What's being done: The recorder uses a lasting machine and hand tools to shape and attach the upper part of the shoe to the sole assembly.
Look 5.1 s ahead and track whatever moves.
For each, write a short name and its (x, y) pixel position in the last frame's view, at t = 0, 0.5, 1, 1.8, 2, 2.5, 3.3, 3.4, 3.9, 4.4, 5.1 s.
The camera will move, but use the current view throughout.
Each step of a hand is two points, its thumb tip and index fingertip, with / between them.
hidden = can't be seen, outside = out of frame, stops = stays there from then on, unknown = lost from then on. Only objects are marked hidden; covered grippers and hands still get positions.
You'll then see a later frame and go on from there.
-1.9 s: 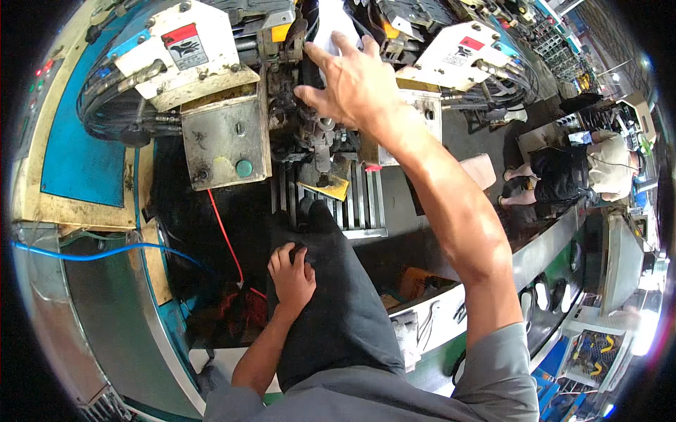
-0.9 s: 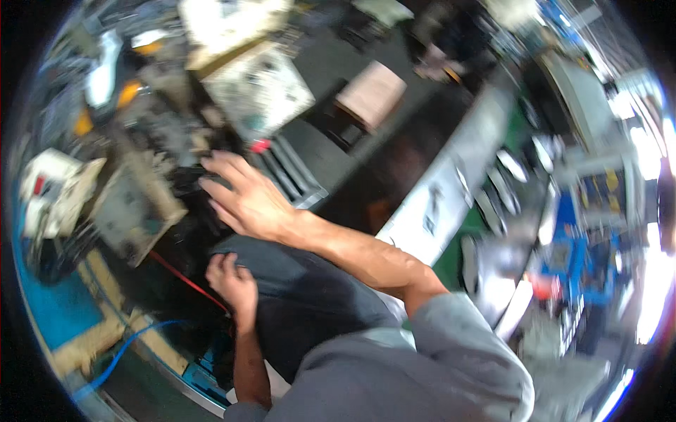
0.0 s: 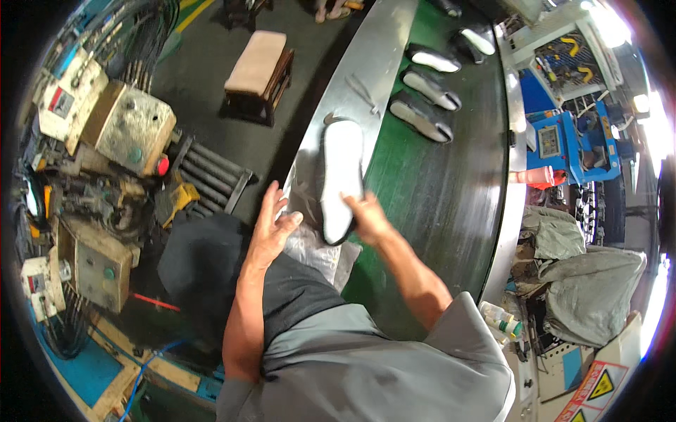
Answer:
black shoe with white insole: (32, 198) (32, 198) (32, 198) (32, 198) (32, 198) (32, 198) (32, 198) (32, 198) (32, 198) (74, 267) (127, 334)
black shoe with white insole: (341, 179) (121, 366) (120, 377) (128, 333) (143, 321) (165, 320) (146, 336) (143, 329) (102, 272) hidden hidden
left hand: (292, 216)/(270, 186) (177, 274)/(167, 250) (179, 285)/(168, 265) (177, 268)/(178, 245) (197, 261)/(191, 244) (229, 286)/(213, 271) (177, 248)/(177, 242) (178, 248)/(180, 242) (77, 241)/(87, 225) (71, 298)/(73, 264) (138, 350)/(137, 321)
right hand: (340, 196)/(348, 190) (204, 291)/(199, 242) (193, 293)/(175, 257) (196, 257)/(189, 233) (199, 256)/(193, 232) (239, 287)/(240, 246) (263, 299)/(230, 295) (262, 297)/(230, 295) (221, 274)/(191, 252) (87, 237)/(61, 223) (85, 240)/(62, 222)

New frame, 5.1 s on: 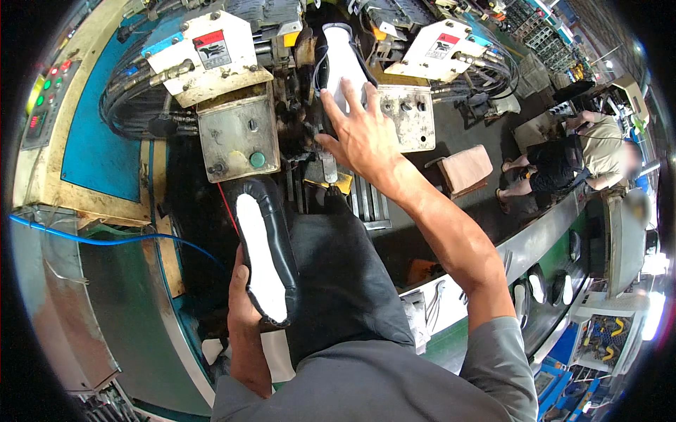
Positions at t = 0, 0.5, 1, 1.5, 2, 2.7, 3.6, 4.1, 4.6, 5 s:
black shoe with white insole: (264, 251) (312, 242) (330, 238) (353, 268) (350, 276) (354, 274) (352, 275) (347, 272) (350, 278) (350, 285)
black shoe with white insole: (342, 74) (335, 32) (330, 10) hidden hidden hidden hidden hidden hidden hidden
silver lasting pliers: (434, 307) (434, 307) (434, 307) (434, 307) (440, 296) (375, 307) (376, 297) (412, 275) (424, 265) (388, 260)
left hand: (239, 265)/(257, 238) (292, 245)/(300, 226) (315, 235)/(318, 224) (349, 269)/(335, 248) (341, 291)/(324, 272) (354, 309)/(335, 272) (344, 303)/(331, 271) (344, 282)/(332, 267) (351, 296)/(329, 273) (348, 314)/(329, 276)
right hand: (323, 137)/(327, 92) (312, 79)/(318, 42) (299, 56)/(310, 24) (432, 255)/(440, 244) (430, 298)/(440, 297) (385, 318)/(386, 310) (379, 302)/(389, 299) (406, 287)/(408, 280) (409, 269)/(409, 262) (388, 264)/(393, 258)

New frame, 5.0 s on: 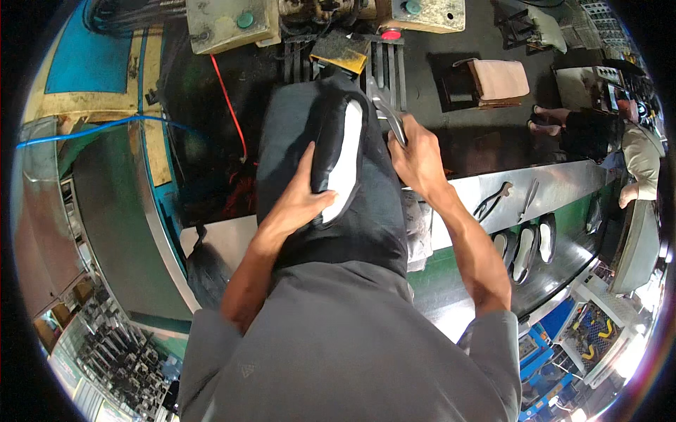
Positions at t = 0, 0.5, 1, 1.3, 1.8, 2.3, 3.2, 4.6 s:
black shoe with white insole: (340, 156) (356, 178) (364, 179) (364, 177) (366, 172) (372, 175) (241, 157) (101, 168)
silver lasting pliers: (387, 112) (419, 173) (387, 176) (374, 186) (387, 176) (398, 175) (391, 157) (400, 164)
left hand: (333, 194)/(316, 142) (364, 173)/(351, 129) (357, 177)/(353, 126) (352, 178)/(353, 126) (358, 181)/(351, 126) (369, 149)/(357, 139) (245, 159)/(268, 145) outside
right hand: (392, 134)/(400, 129) (410, 189)/(409, 196) (392, 193)/(397, 175) (373, 206)/(377, 196) (384, 184)/(375, 201) (395, 193)/(405, 197) (395, 172)/(390, 188) (388, 168)/(380, 184)

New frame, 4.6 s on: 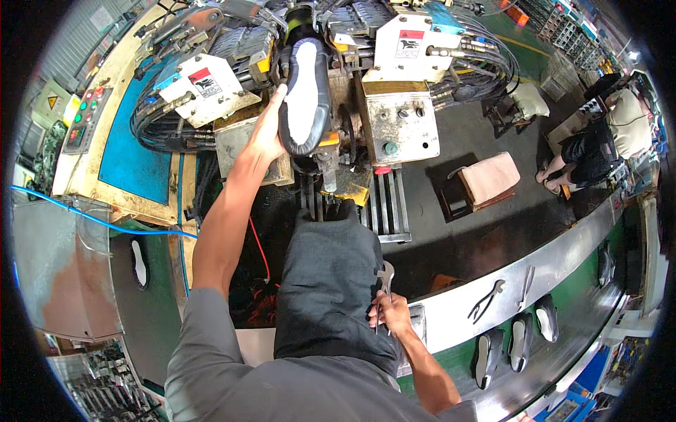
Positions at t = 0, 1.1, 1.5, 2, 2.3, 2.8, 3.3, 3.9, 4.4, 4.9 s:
black shoe with white insole: (304, 93) (348, 281) (348, 285) (348, 285) (344, 283) (346, 296) stops
silver lasting pliers: (383, 290) (359, 304) (372, 305) (365, 310) (372, 278) (392, 265) (368, 286) (349, 281) (359, 281) (365, 275)
left hand: (283, 86)/(305, 92) (331, 285)/(332, 265) (341, 299)/(326, 271) (343, 320)/(326, 273) (342, 302)/(326, 271) (341, 322)/(325, 287) (350, 295)/(334, 255) stops
right hand: (380, 291)/(375, 304) (382, 314)/(375, 290) (375, 321)/(392, 324) (354, 324)/(366, 323) (378, 298)/(380, 281) (383, 282)/(390, 281) (370, 300)/(383, 298) (357, 293)/(363, 294) (369, 293)/(380, 293) (385, 276)/(388, 269)

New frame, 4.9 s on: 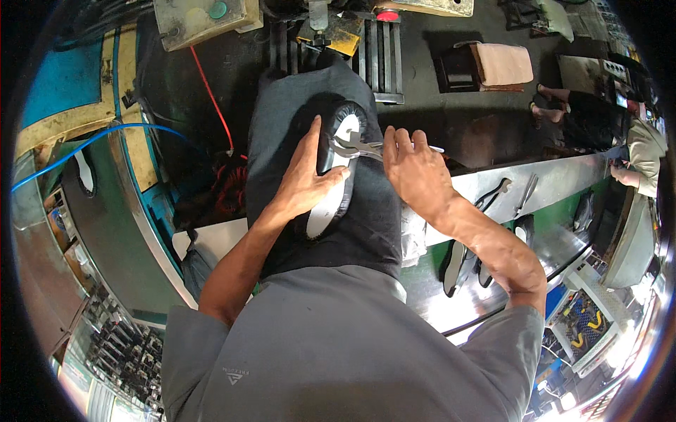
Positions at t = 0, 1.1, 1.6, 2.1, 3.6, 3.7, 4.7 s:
black shoe with white insole: (336, 171) (340, 171) (337, 172) (334, 173) (171, 180) (135, 179) hidden
silver lasting pliers: (368, 150) (376, 155) (371, 146) (364, 154) (440, 184) (439, 206) (464, 210)
left hand: (341, 172)/(317, 118) (349, 168)/(326, 117) (345, 162)/(317, 124) (345, 176)/(314, 127) (169, 202)/(168, 194) (134, 209)/(138, 213) (309, 132)/(312, 109)
right hand: (395, 153)/(401, 144) (393, 169)/(404, 164) (383, 161)/(400, 159) (369, 172)/(383, 170) (426, 194)/(426, 191) (427, 203)/(437, 195) (421, 275)/(452, 271)

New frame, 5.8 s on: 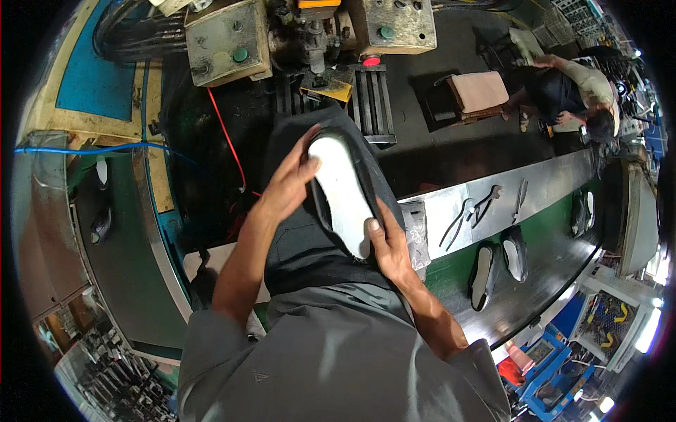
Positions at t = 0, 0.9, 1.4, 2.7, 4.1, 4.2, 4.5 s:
black shoe with white insole: (343, 193) (350, 198) (360, 201) (379, 179) outside outside outside
left hand: (324, 163)/(326, 137) (335, 168)/(350, 140) (355, 152)/(364, 136) (360, 190)/(348, 165) (306, 134)/(300, 116) stops
right hand: (371, 221)/(377, 197) (368, 176)/(370, 134) (350, 170)/(363, 135) (370, 242)/(368, 204) outside outside (288, 8)/outside

